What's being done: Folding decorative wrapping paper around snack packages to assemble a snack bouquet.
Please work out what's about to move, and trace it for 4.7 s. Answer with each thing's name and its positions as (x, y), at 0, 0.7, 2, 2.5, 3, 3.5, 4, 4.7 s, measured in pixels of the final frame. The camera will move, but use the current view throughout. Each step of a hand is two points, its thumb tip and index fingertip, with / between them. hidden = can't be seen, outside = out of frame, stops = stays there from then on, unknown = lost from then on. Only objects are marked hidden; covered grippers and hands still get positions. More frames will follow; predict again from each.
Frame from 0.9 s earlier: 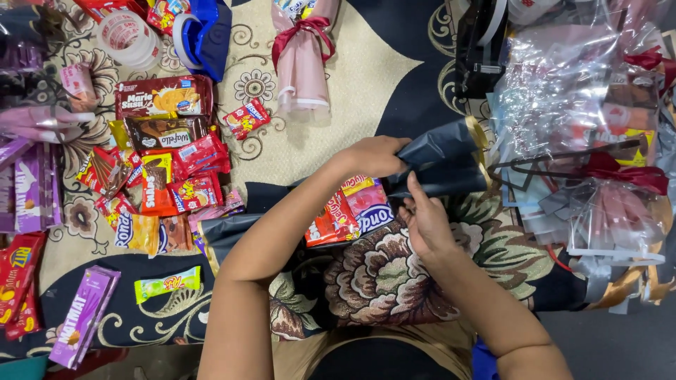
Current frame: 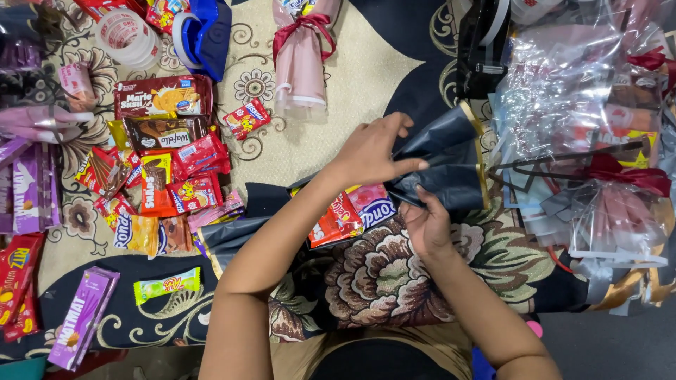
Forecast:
snack bundle with dark gold-edged wrapping paper: (349, 211) (338, 200) stops
left hand: (425, 167)/(410, 126) (392, 206)/(393, 173) (386, 188)/(388, 181) (387, 185)/(388, 181) (385, 187)/(386, 179) (392, 183)/(387, 183) (391, 183)/(387, 182) (314, 252)/(299, 221)
right hand: (415, 187)/(417, 177) (417, 192)/(423, 175) (418, 188)/(407, 183) (427, 172)/(439, 173) (412, 221)/(419, 158) (427, 186)/(401, 171) (401, 192)/(396, 181) (392, 181)/(406, 180)

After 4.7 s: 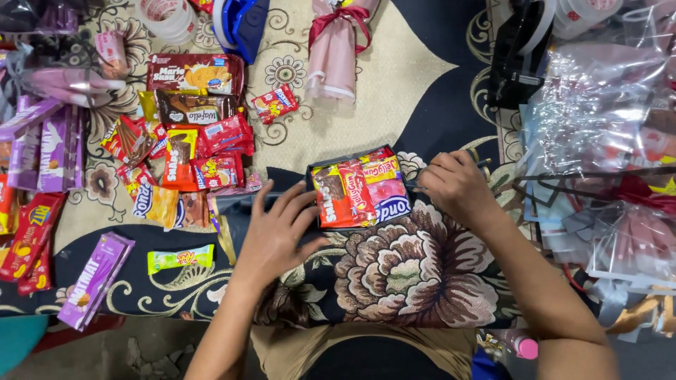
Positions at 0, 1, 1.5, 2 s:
left hand: (331, 242)/(320, 210) (305, 207)/(302, 195) (310, 189)/(315, 182) (327, 225)/(333, 183)
right hand: (414, 180)/(428, 180) (418, 184)/(422, 183) (419, 179)/(424, 180) (512, 176)/(563, 139)

